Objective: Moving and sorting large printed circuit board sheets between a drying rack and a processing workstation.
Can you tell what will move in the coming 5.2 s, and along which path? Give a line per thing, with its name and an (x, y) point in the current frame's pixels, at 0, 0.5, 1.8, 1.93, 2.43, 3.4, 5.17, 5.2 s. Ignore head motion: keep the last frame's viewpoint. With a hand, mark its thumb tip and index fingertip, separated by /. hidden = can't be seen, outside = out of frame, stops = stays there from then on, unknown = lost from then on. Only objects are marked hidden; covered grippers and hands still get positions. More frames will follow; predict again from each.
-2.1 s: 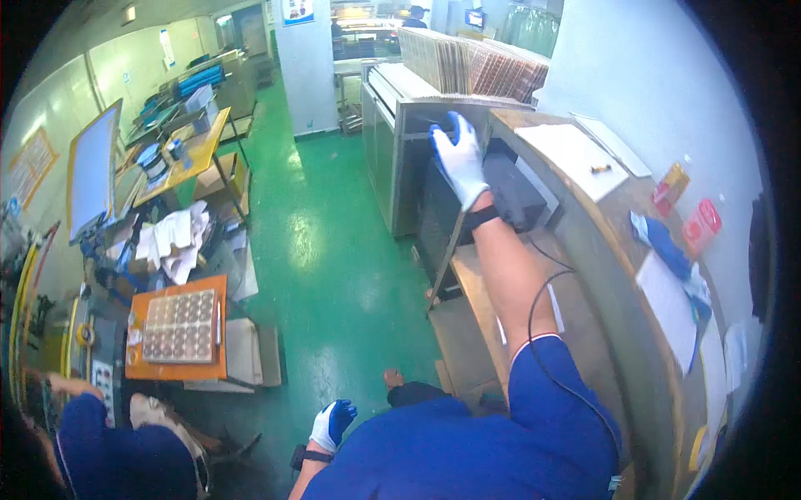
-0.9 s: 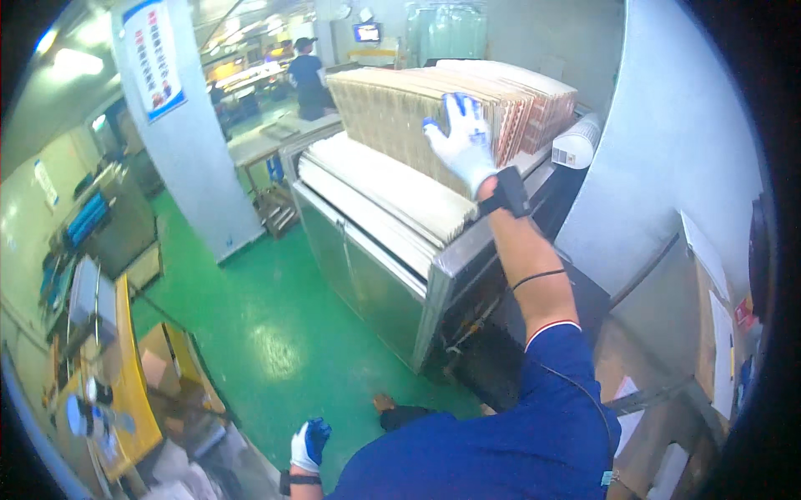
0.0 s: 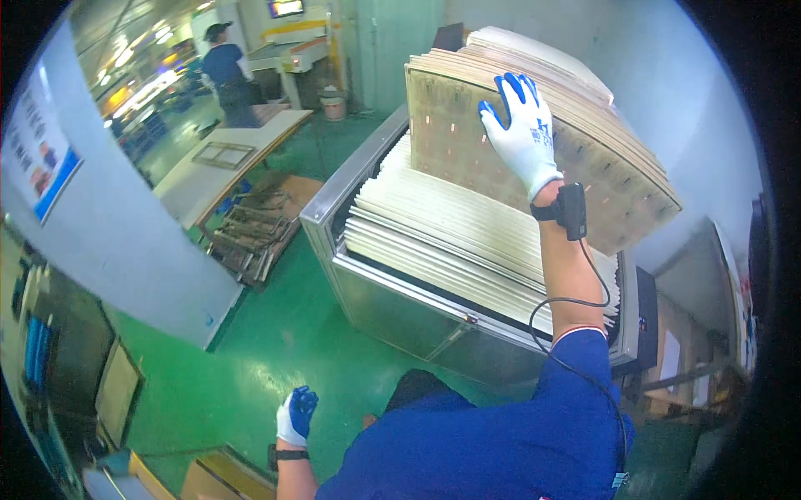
beige slotted circuit board sheet: (526, 162) (525, 152) (552, 165) (550, 160) (535, 138) (491, 127) (258, 96) (258, 89)
stack of beige circuit boards: (544, 106) (544, 106) (523, 156) (524, 158) (520, 151) (499, 125) hidden hidden
left hand: (293, 393)/(303, 389) (253, 267)/(265, 269) (408, 79)/(416, 83) (442, 71)/(449, 72) (481, 66)/(480, 67) (488, 68)/(490, 74) (318, 4)/outside (320, 6)/outside
right hand: (487, 108)/(503, 80) (511, 99)/(515, 84) (554, 130)/(553, 155) (559, 137)/(549, 162) (555, 136)/(550, 159) (534, 114)/(539, 128) (188, 80)/(191, 62) (187, 73)/(190, 59)

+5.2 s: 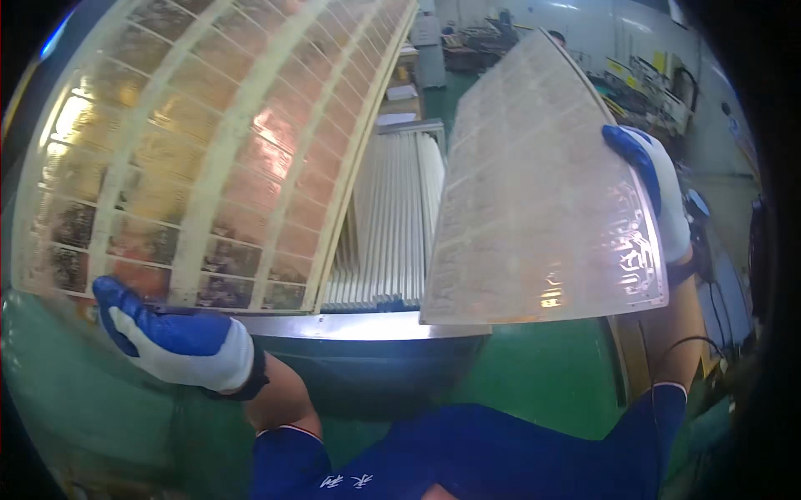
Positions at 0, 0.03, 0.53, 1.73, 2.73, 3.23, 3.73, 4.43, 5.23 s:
beige slotted circuit board sheet: (544, 200) (544, 196) (512, 225) (345, 212) (345, 175) (356, 183) (361, 200) (457, 161) (546, 150)
copper circuit board sheet with rectangular grid: (213, 156) (227, 150) (409, 167) hidden hidden hidden hidden hidden hidden
left hand: (131, 307)/(104, 281) (141, 304)/(117, 274) (349, 289)/(342, 283) (241, 365)/(219, 350) (194, 384)/(180, 375) (209, 368)/(189, 355) (227, 352)/(219, 347) (376, 175)/(367, 163) (470, 124)/(475, 126)
right hand: (621, 167)/(614, 138) (623, 165)/(618, 139) (542, 133)/(535, 158) (440, 106)/(438, 101) (426, 106)/(417, 103) (448, 119)/(438, 115) (464, 110)/(454, 111) (568, 141)/(557, 129) (615, 169)/(610, 163)

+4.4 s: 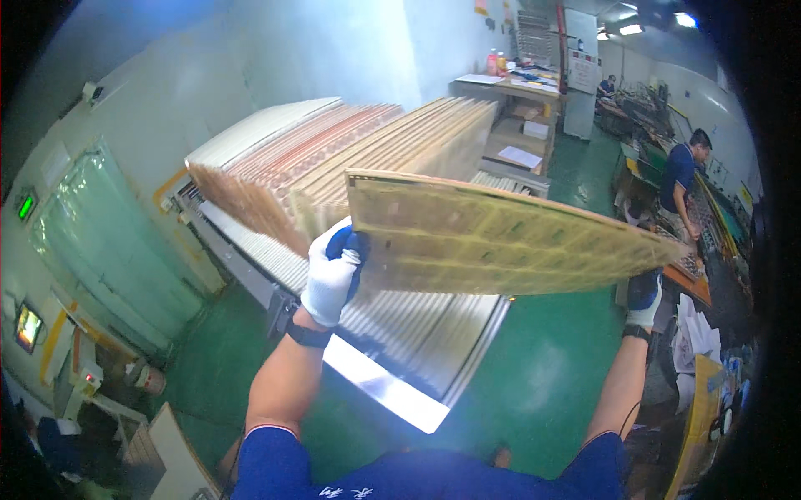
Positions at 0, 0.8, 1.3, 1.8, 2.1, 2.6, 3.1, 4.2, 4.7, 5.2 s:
beige slotted circuit board sheet: (501, 244) (635, 267) (653, 243) (658, 239) (660, 229) (657, 254) (665, 251) (685, 243) hidden hidden
copper circuit board sheet with rectangular grid: hidden hidden hidden hidden hidden hidden hidden hidden (654, 261) (672, 229)
left hand: (360, 235)/(369, 217) (565, 201)/(568, 206) (566, 205)/(569, 205) (598, 192)/(591, 183) (601, 188)/(599, 186) (585, 237)/(589, 244) (631, 201)/(630, 206) (656, 185)/(658, 187) (698, 204)/(701, 204) (648, 164)/(650, 166)
right hand: (658, 270)/(652, 251) (696, 323)/(695, 313) (706, 279)/(703, 279) (698, 273)/(699, 273) (696, 261)/(696, 260) (699, 244)/(696, 250) (710, 309)/(706, 307) (716, 361)/(722, 348) (727, 339)/(729, 335) (731, 311)/(730, 308)

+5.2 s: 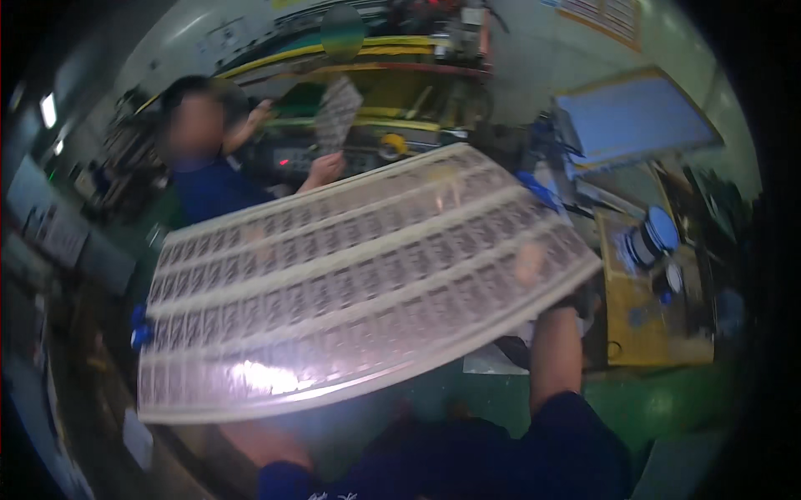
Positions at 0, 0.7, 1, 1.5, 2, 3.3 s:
beige slotted circuit board sheet: hidden hidden hidden hidden (344, 316) (395, 320)
copper circuit board sheet with rectangular grid: (357, 287) (275, 313) (300, 308) (323, 347) hidden hidden
left hand: (193, 248)/(197, 242) (121, 462)/(120, 452) (143, 469)/(144, 458) (174, 471)/(177, 458) (203, 381)/(202, 371) (252, 381)/(258, 368)
right hand: (562, 212)/(543, 200) (382, 179)/(363, 182) (391, 171)/(371, 176) (466, 206)/(440, 209) (468, 213)/(460, 221) (464, 213)/(459, 220)

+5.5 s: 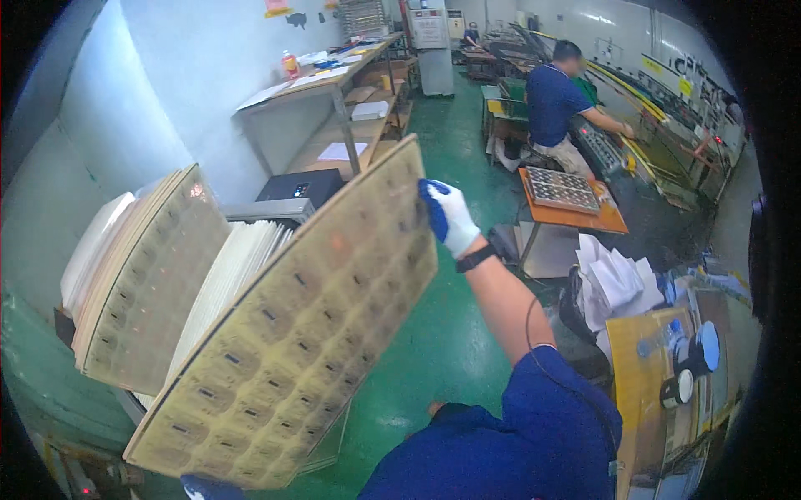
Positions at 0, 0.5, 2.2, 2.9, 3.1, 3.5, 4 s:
beige slotted circuit board sheet: (300, 331) outside outside outside outside outside outside
left hand: (210, 476)/(207, 472) outside outside outside outside outside outside
right hand: (424, 186)/(416, 183) (316, 373)/(307, 361) outside outside outside outside outside

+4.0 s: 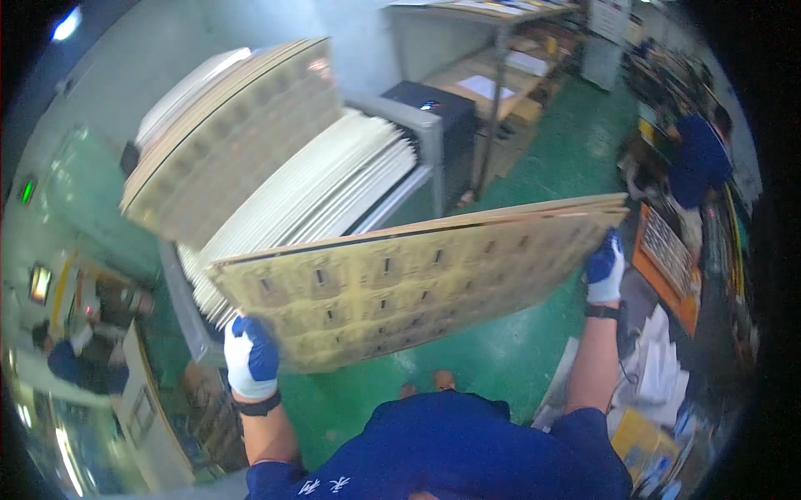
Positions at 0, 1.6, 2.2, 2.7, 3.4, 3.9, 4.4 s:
beige slotted circuit board sheet: (419, 287) (292, 178) (210, 135) (209, 130) (232, 123) (238, 117) (231, 126)
copper circuit board sheet with rectangular grid: (419, 227) (69, 299) (52, 371) (56, 383) (57, 332) (54, 337) (28, 307)
left hand: (235, 318)/(246, 330) (95, 459)/(95, 449) (125, 497)/outside outside outside outside outside
right hand: (605, 228)/(600, 219) (515, 73)/(501, 66) (356, 20)/(351, 4) (319, 1)/(316, 5) (333, 23)/(329, 26) (335, 29)/(337, 30) (367, 40)/(365, 36)

